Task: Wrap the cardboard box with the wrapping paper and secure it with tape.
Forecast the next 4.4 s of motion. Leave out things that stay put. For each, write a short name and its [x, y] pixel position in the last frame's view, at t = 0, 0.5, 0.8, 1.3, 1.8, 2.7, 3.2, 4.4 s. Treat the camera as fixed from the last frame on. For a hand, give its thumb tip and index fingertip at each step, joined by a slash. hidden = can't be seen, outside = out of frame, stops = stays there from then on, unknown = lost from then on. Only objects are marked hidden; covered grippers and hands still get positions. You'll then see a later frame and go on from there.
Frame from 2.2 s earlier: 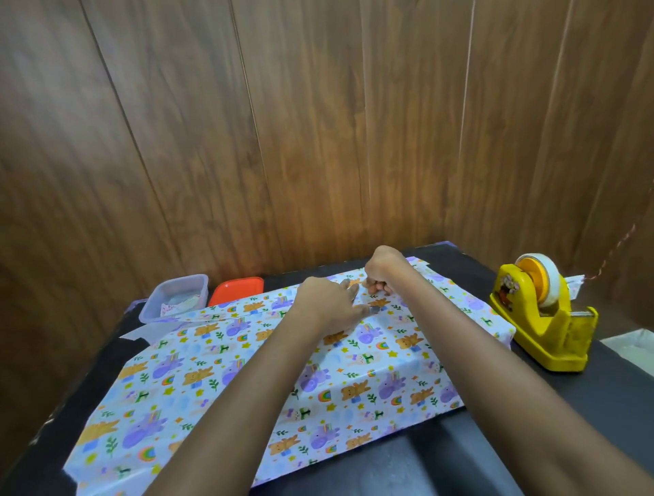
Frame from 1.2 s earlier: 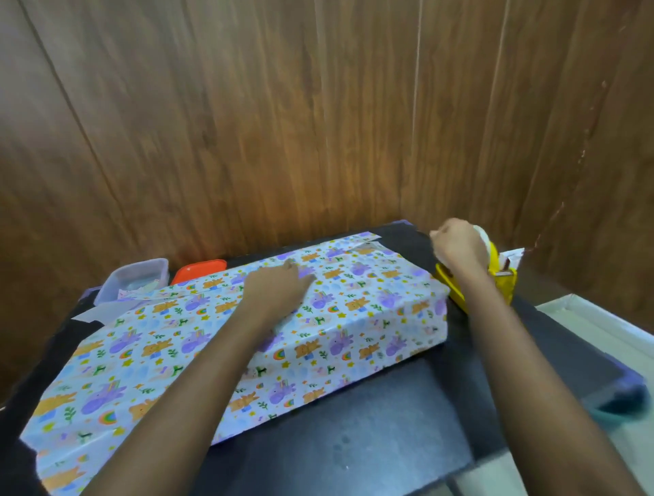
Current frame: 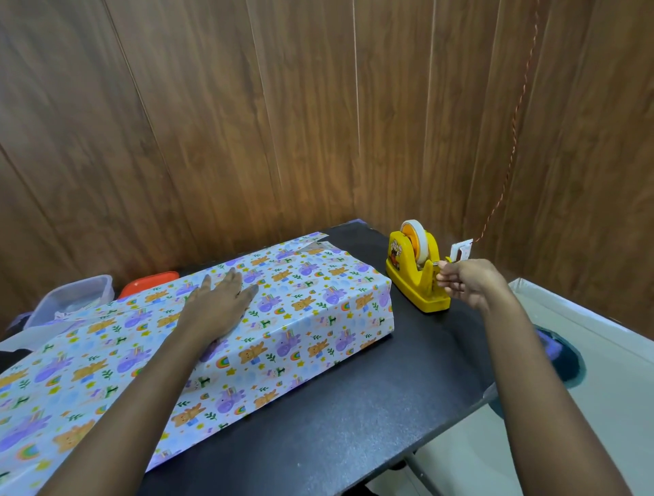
cardboard box in patterned wrapping paper: [209, 346] [209, 346] [209, 346] [209, 346] [209, 346] [209, 346] [209, 346] [189, 348]
left hand: [255, 286]/[239, 268] [255, 286]/[242, 268] [233, 297]/[208, 276] [141, 334]/[113, 309] [132, 334]/[105, 311] [130, 335]/[104, 314] [127, 325]/[103, 327] [137, 328]/[125, 348]
right hand: [440, 267]/[435, 271] [437, 281]/[436, 273] [415, 260]/[415, 260] [238, 281]/[231, 282] [146, 306]/[135, 315] [142, 311]/[152, 320] [182, 280]/[186, 293] [276, 296]/[266, 298]

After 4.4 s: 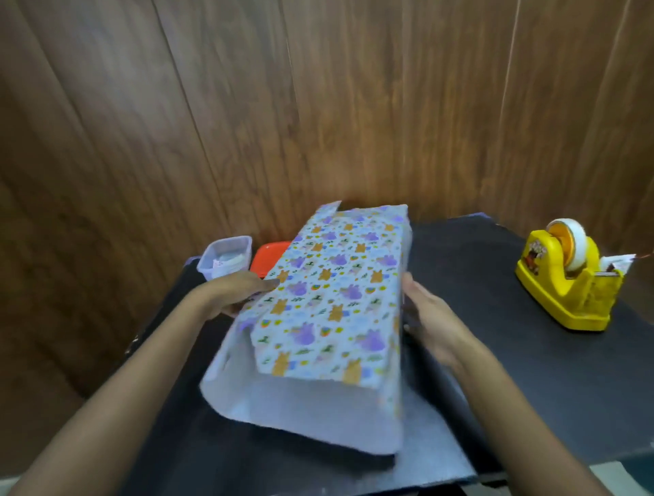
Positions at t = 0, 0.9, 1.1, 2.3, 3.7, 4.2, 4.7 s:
cardboard box in patterned wrapping paper: [329, 307] [327, 267] [335, 264] [335, 263] [330, 280] [331, 280] [340, 277]
left hand: [279, 282]/[270, 296] [292, 255]/[313, 260] [298, 230]/[321, 237] [317, 217]/[328, 214] [299, 283]/[301, 261] [267, 295]/[293, 273] [344, 243]/[337, 213]
right hand: [402, 277]/[387, 278] [357, 231]/[344, 234] [375, 219]/[362, 240] [334, 218]/[331, 219] [343, 248]/[335, 224] stops

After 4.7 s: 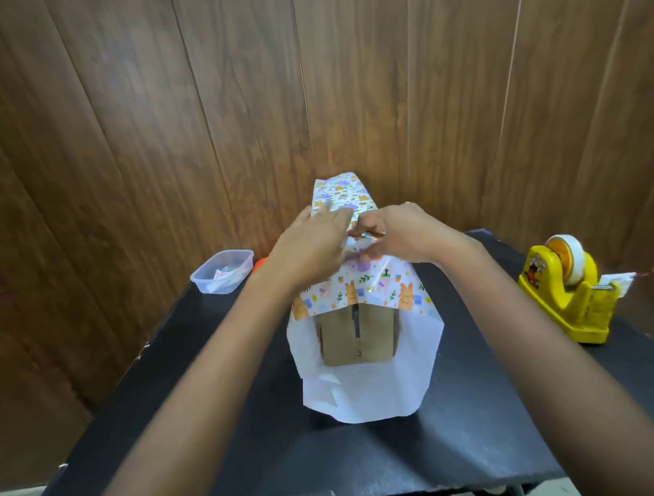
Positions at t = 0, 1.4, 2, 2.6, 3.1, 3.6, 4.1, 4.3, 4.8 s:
yellow tape dispenser: [565, 291] [565, 291] [567, 290] [468, 284] stops
left hand: [355, 252]/[349, 224] [346, 276]/[394, 240] [347, 285]/[394, 237] [351, 281]/[392, 236] [345, 287]/[397, 235] [334, 296]/[395, 241] [348, 276]/[396, 238] stops
right hand: [357, 253]/[351, 233] [395, 270]/[381, 193] [557, 290]/[608, 289] [465, 271]/[480, 279] [487, 272]/[489, 276] [487, 291]/[483, 290] [460, 249]/[460, 257] [372, 295]/[363, 290] [347, 296]/[351, 297]

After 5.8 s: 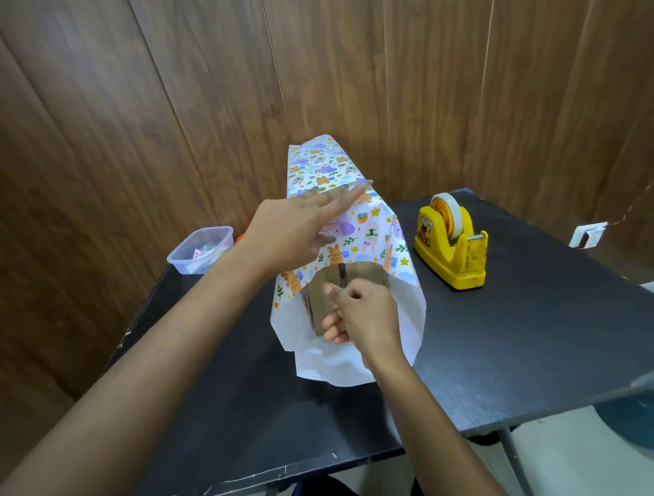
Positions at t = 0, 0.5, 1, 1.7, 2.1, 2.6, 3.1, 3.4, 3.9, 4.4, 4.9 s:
cardboard box in patterned wrapping paper: [337, 240] [327, 246] [355, 245] [331, 228] [333, 232] stops
left hand: [336, 224]/[369, 171] [307, 219]/[320, 193] [259, 260]/[270, 245] [280, 353]/[295, 365] [318, 200]/[326, 185] [307, 225]/[315, 180] [293, 214]/[306, 192] [293, 217]/[298, 189] [304, 284]/[281, 240] [287, 277]/[286, 244] [293, 305]/[283, 259]
right hand: [327, 281]/[339, 307] [403, 268]/[394, 289] [437, 197]/[440, 211] [329, 188]/[324, 197] [327, 213]/[311, 194] [351, 219]/[318, 185] [331, 212]/[317, 189] [338, 214]/[320, 189] [312, 198]/[346, 201] [315, 199]/[339, 201] [319, 211]/[324, 193]

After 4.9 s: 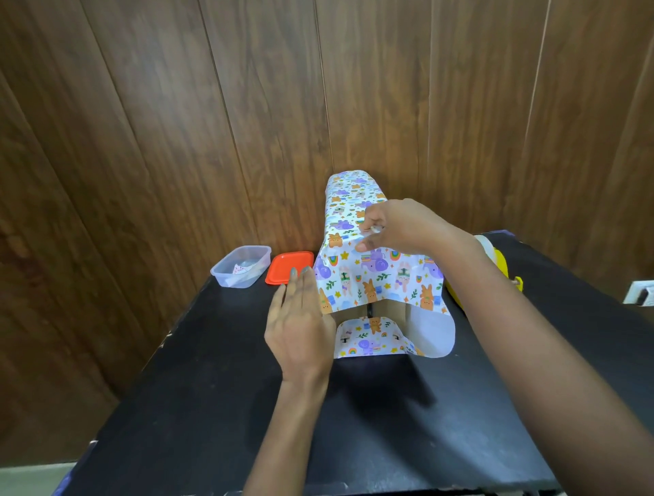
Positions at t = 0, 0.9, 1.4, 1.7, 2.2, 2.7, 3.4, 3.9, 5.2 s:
left hand: [320, 329]/[316, 285] [329, 245]/[338, 224] [355, 319]/[329, 242] [347, 313]/[335, 261] [313, 294]/[329, 275] [332, 288]/[320, 257] [333, 290]/[318, 261] [328, 303]/[317, 255] [346, 249]/[353, 234]
right hand: [354, 244]/[360, 227] [358, 237]/[369, 231] [351, 252]/[344, 208] [375, 343]/[368, 248] [377, 327]/[379, 263] [378, 277]/[373, 273] [364, 276]/[354, 230] [346, 287]/[337, 275] [382, 214]/[388, 232]

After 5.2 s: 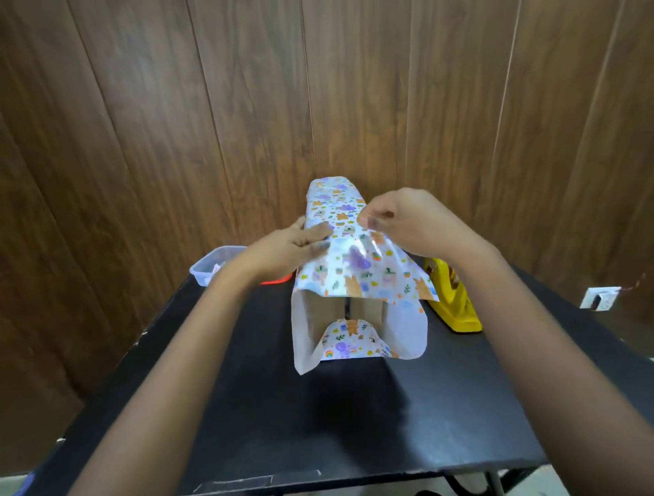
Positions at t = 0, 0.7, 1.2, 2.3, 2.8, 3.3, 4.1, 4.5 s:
left hand: [324, 246]/[332, 233] [343, 226]/[343, 241] [379, 303]/[374, 231] [382, 212]/[398, 242] [362, 226]/[373, 234] [349, 242]/[357, 242] [329, 257]/[345, 219] [316, 266]/[337, 215]
right hand: [359, 214]/[364, 231] [370, 231]/[377, 233] [397, 288]/[406, 248] [403, 275]/[400, 250] [396, 276]/[390, 253] [399, 278]/[390, 259] [352, 249]/[349, 221] [353, 258]/[351, 228]

